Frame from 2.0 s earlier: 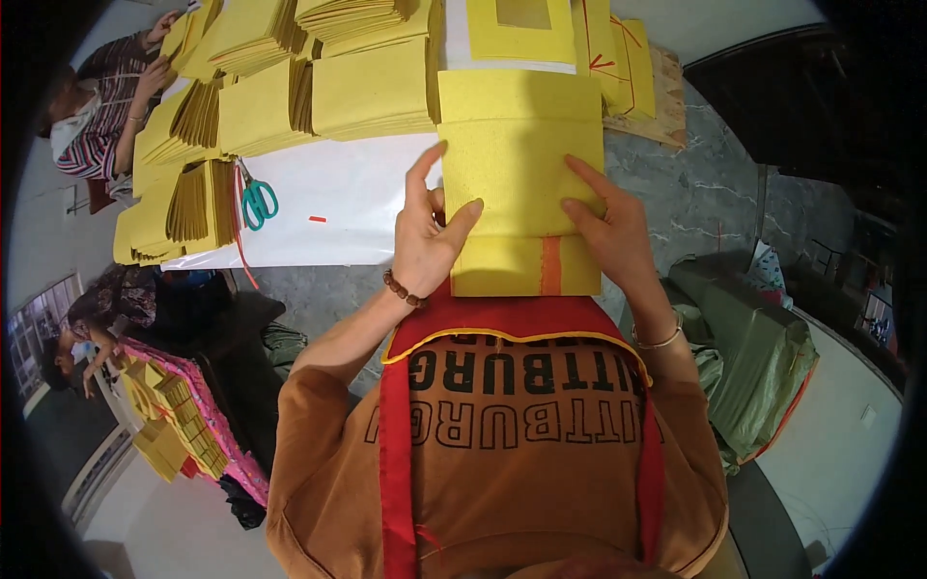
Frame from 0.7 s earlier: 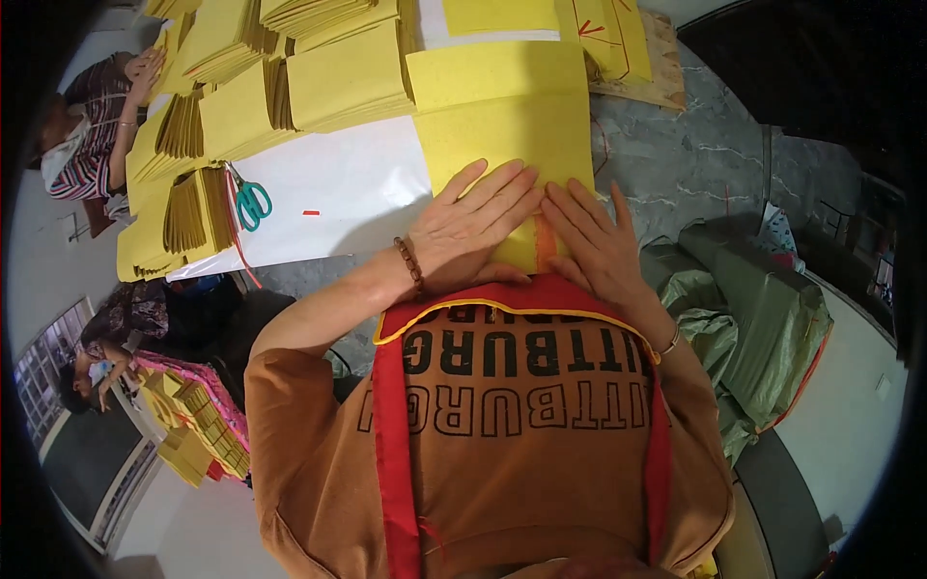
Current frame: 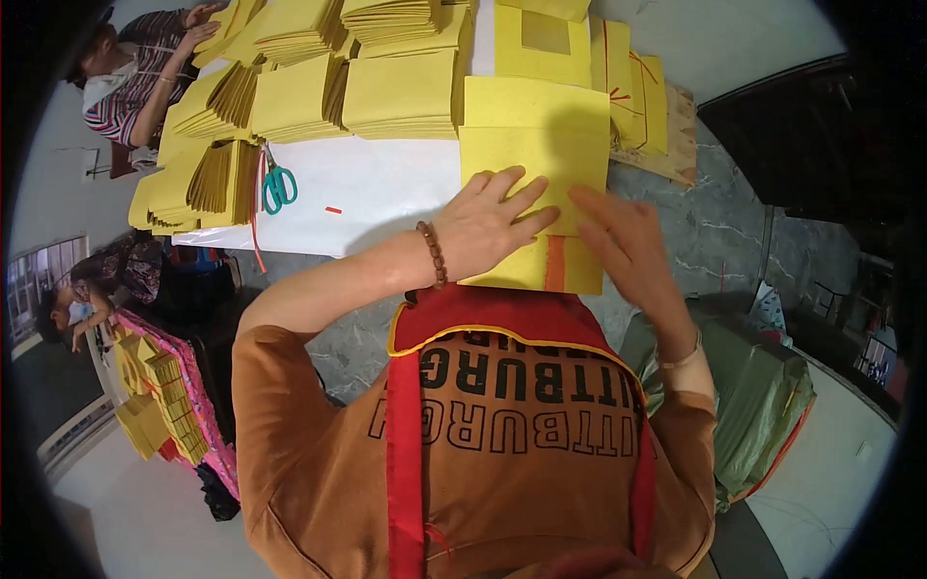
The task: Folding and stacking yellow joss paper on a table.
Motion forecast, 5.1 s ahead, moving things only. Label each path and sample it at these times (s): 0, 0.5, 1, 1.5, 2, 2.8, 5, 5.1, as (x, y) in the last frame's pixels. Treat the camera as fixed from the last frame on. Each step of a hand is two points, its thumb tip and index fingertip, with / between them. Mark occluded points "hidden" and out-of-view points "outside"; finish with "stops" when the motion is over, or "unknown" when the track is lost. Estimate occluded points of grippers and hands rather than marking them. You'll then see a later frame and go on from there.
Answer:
yellow joss paper sheaf: (533, 181) (533, 179) (424, 173) (389, 214) (384, 206) (393, 206) (375, 201) (375, 201)
left hand: (519, 237)/(554, 208) (537, 230)/(554, 205) (403, 189)/(425, 152) (395, 245)/(403, 221) (402, 251)/(407, 223) (397, 206)/(391, 173) (465, 179)/(480, 155) (471, 181)/(478, 154)
right hand: (572, 245)/(569, 198) (568, 178)/(556, 133) (688, 182)/(681, 158) (504, 310)/(491, 299) (393, 242)/(380, 212) (387, 246)/(392, 200) (578, 216)/(590, 169) (578, 215)/(588, 168)

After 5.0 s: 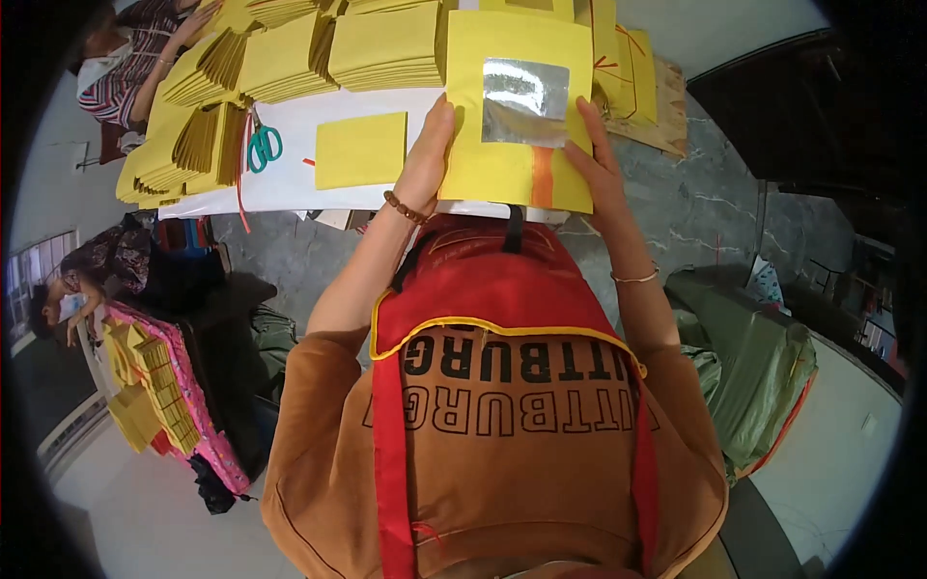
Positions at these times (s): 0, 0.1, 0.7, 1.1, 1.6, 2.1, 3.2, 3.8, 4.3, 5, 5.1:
yellow joss paper sheaf: (521, 107) (522, 107) (522, 108) (526, 103) (524, 104) (525, 99) (525, 141) (532, 123) (526, 120) (524, 116) (524, 112)
left hand: (450, 106)/(465, 92) (455, 107)/(463, 90) (507, 206)/(518, 165) (510, 157)/(505, 153) (503, 153)/(499, 157) (500, 155)/(502, 145) (473, 191)/(487, 168) (484, 152)/(491, 139) (475, 143)/(462, 89) (471, 129)/(460, 71) (489, 126)/(497, 71)
right hand: (568, 147)/(577, 103) (567, 146)/(574, 102) (563, 162)/(549, 155) (600, 141)/(552, 151) (615, 136)/(552, 138) (565, 161)/(556, 135) (566, 208)/(551, 179) (574, 148)/(568, 132) (571, 152)/(570, 126) (570, 145)/(570, 124) (569, 144)/(570, 123)

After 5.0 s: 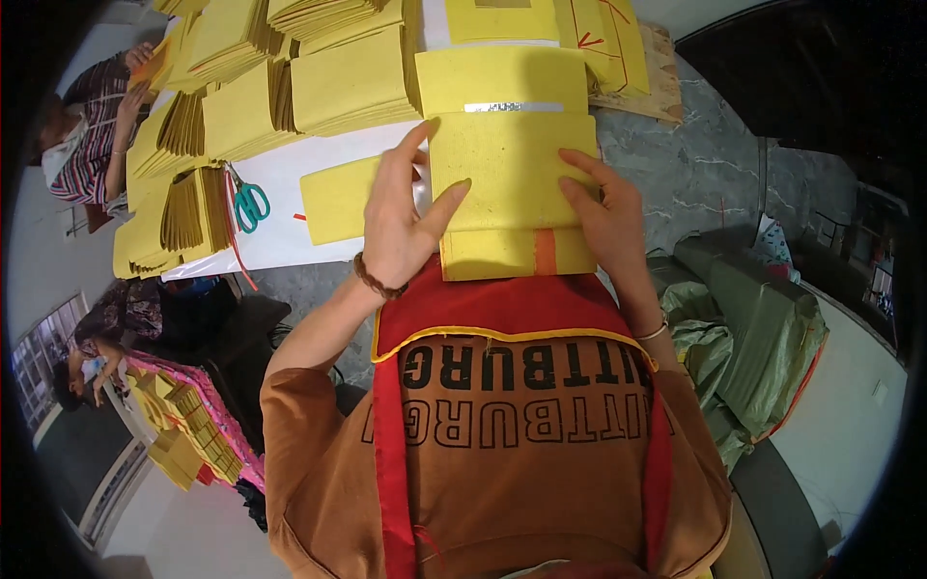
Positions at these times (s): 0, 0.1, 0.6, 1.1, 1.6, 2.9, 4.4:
yellow joss paper sheaf: (513, 171) (513, 170) (514, 170) (514, 174) (515, 180) (347, 199) (344, 206)
yellow joss paper sheaf: hidden hidden hidden hidden hidden (533, 135) (514, 155)
left hand: (458, 189)/(435, 127) (477, 191)/(477, 133) (537, 219)/(543, 153) (532, 218)/(537, 150) (511, 225)/(527, 172) (387, 226)/(362, 190) (500, 229)/(496, 221)
right hand: (565, 183)/(563, 156) (564, 182)/(563, 155) (568, 193)/(578, 159) (554, 259)/(544, 225) (564, 250)/(552, 215) (639, 152)/(630, 133) (603, 198)/(542, 193)

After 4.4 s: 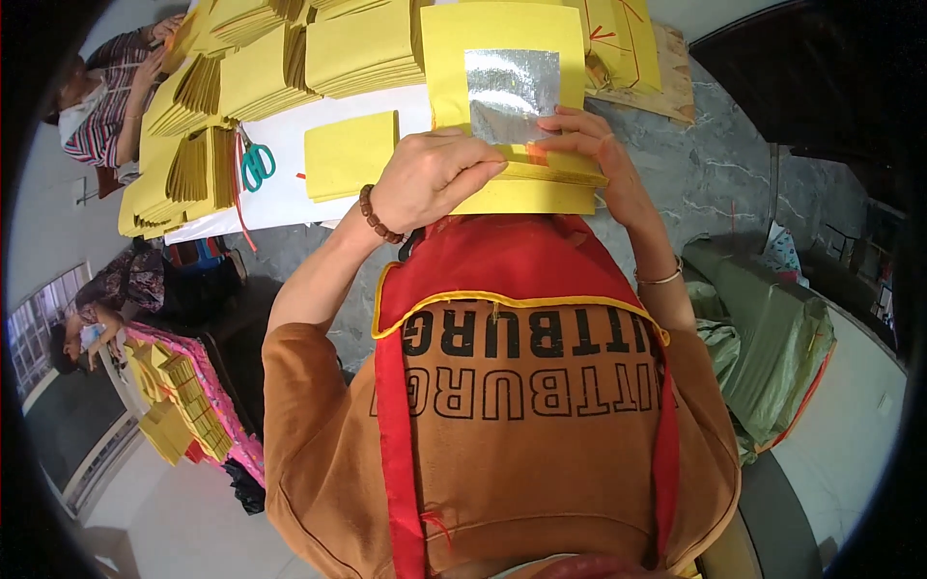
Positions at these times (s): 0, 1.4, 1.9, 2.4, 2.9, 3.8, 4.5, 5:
yellow joss paper sheaf: (511, 101) (511, 99) (507, 153) (509, 143) (508, 138) (505, 129) (505, 136) (504, 141)
left hand: (496, 170)/(493, 165) (460, 170)/(485, 134) (463, 216)/(469, 186) (453, 159)/(468, 156) (461, 148)/(454, 141) (443, 128)/(415, 90) (526, 231)/(546, 150) (524, 232)/(542, 156)
right hand: (600, 141)/(541, 144) (565, 165)/(550, 130) (560, 219)/(540, 190) (553, 182)/(548, 174) (560, 161)/(560, 124) (559, 155)/(558, 124) (561, 159)/(556, 129) (557, 223)/(547, 191)

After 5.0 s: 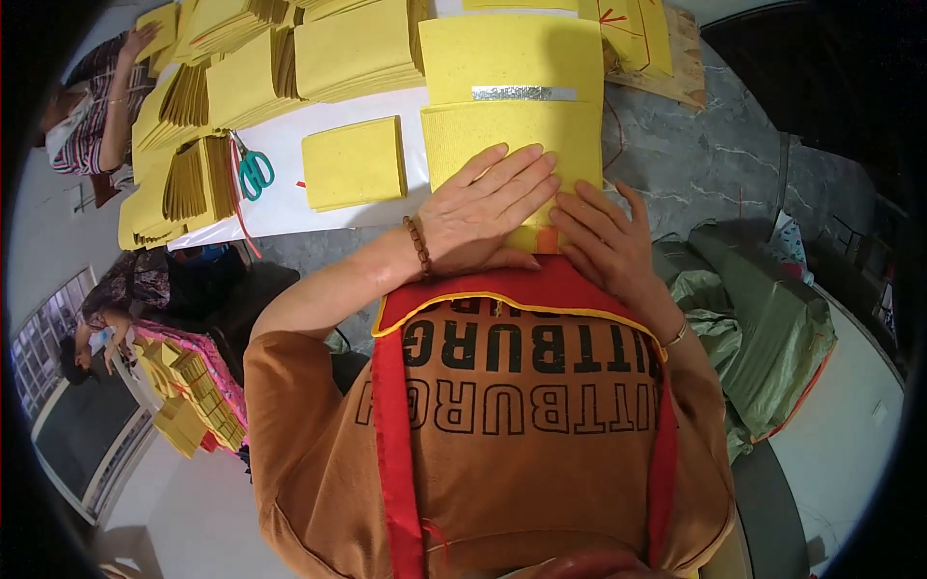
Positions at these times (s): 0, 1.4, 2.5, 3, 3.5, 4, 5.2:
yellow joss paper sheaf: (513, 164) (349, 162) stops
left hand: (532, 254)/(552, 178) (359, 185)/(366, 156) (446, 203)/(441, 166) (502, 233)/(503, 207) (491, 196)/(489, 190) (488, 193)/(492, 195) (473, 209)/(500, 162)
right hand: (565, 244)/(556, 214) (638, 177)/(619, 165) (571, 184)/(565, 163) (602, 162)/(572, 158) (604, 154)/(570, 156) (625, 159)/(571, 154) (584, 183)/(576, 165)

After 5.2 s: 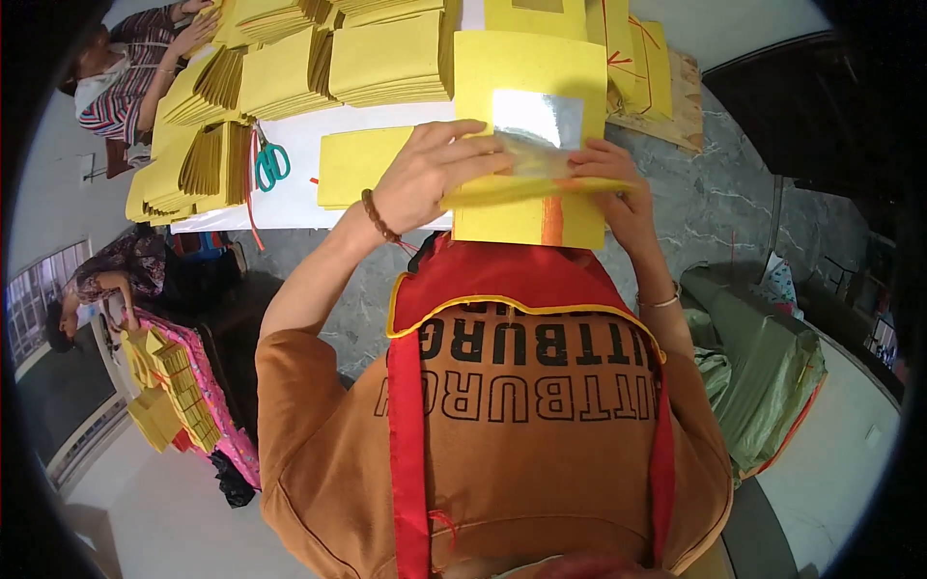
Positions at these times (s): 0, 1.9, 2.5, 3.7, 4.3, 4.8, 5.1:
yellow joss paper sheaf: (533, 130) (528, 151) (528, 158) (363, 158) (374, 164) (360, 165) (360, 165)
left hand: (483, 205)/(510, 163) (483, 136)/(474, 104) (546, 199)/(560, 142) (357, 180)/(373, 148) (374, 206)/(383, 166) (406, 185)/(433, 150) (512, 243)/(531, 204)
right hand: (584, 192)/(578, 174) (571, 180)/(579, 142) (575, 219)/(583, 182) (627, 184)/(621, 161) (616, 183)/(608, 168) (587, 203)/(576, 180) (581, 195)/(571, 183)

